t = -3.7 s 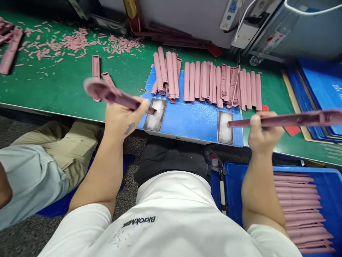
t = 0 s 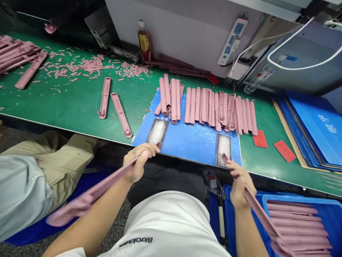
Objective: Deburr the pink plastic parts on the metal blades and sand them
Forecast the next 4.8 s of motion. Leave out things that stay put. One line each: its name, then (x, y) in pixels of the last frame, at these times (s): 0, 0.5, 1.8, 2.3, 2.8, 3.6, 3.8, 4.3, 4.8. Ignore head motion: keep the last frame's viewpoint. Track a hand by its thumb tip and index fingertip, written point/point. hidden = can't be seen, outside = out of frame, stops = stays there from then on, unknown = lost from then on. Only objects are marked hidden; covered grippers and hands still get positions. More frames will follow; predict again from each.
long pink plastic shell: (105, 98) (105, 98) (203, 121) (189, 133) (241, 140) (267, 141) (268, 153) (271, 159) (273, 138)
long pink plastic shell: (121, 115) (121, 115) (170, 137) (176, 132) (112, 100) (133, 97) (120, 101) (118, 108) (137, 99)
left hand: (147, 147)/(152, 154) (200, 98)/(203, 99) (142, 114)/(137, 113) (179, 151)/(178, 140) (131, 100)/(136, 113) (156, 112)/(151, 126) (148, 111)/(135, 127) (149, 110)/(137, 124) (155, 107)/(142, 116)
right hand: (240, 171)/(231, 169) (210, 98)/(212, 101) (202, 132)/(205, 128) (185, 147)/(194, 148) (248, 130)/(245, 144) (261, 141)/(259, 154) (256, 139)/(255, 152) (256, 138)/(257, 151) (253, 124)/(250, 140)

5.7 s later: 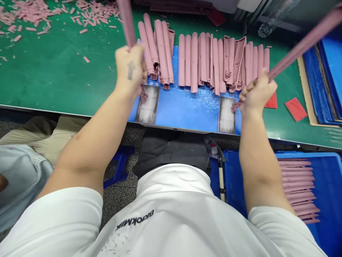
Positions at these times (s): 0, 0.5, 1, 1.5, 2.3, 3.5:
long pink plastic shell: (289, 59) (293, 82) (271, 129) (264, 135) (285, 137) (296, 76)
long pink plastic shell: (130, 36) (111, 36) (117, 83) (122, 124) (144, 133) (109, 29)
left hand: (139, 54)/(136, 63) (137, 56)/(134, 81) unknown
right hand: (263, 71)/(256, 89) (273, 84)/(253, 103) (253, 103)/(243, 116) (247, 106)/(237, 118) (266, 137)/(260, 120) (279, 69)/(255, 92)

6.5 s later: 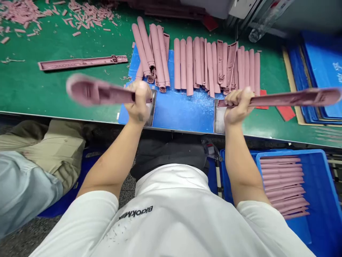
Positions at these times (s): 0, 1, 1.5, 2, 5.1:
long pink plastic shell: (278, 99) (271, 95) (278, 62) (262, 108) (265, 103)
long pink plastic shell: (110, 94) (109, 77) (126, 89) (138, 97) (108, 76)
left hand: (140, 83)/(136, 107) (142, 61)/(138, 90) unknown
right hand: (253, 95)/(240, 111) (246, 74)/(236, 98) (255, 79)/(238, 98) (249, 86)/(233, 99) (251, 95)/(236, 109)

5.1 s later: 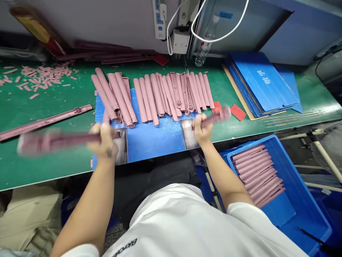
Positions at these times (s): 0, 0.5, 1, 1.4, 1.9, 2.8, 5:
long pink plastic shell: (211, 119) (207, 148) (208, 142) (206, 140) (192, 102) hidden hidden
long pink plastic shell: (69, 140) (98, 167) (97, 172) (93, 181) (151, 110) hidden hidden
left hand: (108, 121)/(106, 137) (113, 139)/(115, 148) (114, 136)/(115, 150) (108, 141)/(115, 151) (157, 93)/(158, 92) (92, 144)/(99, 139) (116, 107)/(132, 119)
right hand: (198, 117)/(195, 126) (197, 129)/(192, 135) (196, 125)/(191, 132) (193, 125)/(189, 131) (181, 92)/(183, 92) (141, 106)/(139, 106) unknown

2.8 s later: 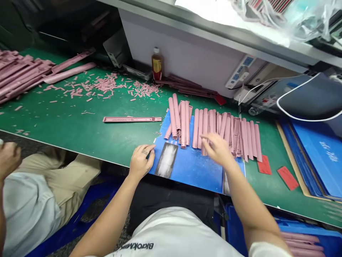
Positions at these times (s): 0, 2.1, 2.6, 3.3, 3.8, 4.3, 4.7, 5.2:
long pink plastic shell: hidden (205, 153) (211, 160) (215, 160) (278, 166) (280, 170) (282, 178) (282, 178)
long pink plastic shell: hidden hidden hidden (211, 149) (277, 166) (268, 139) (226, 140) (211, 141)
long pink plastic shell: hidden hidden hidden hidden (177, 117) (181, 117) (208, 139) (207, 140)
left hand: (151, 150)/(155, 147) (189, 135)/(193, 147) (202, 147)/(203, 158) (205, 152)/(208, 150) (173, 112)/(173, 117) (180, 116)/(177, 118) (208, 139)/(208, 146) (204, 145)/(212, 148)

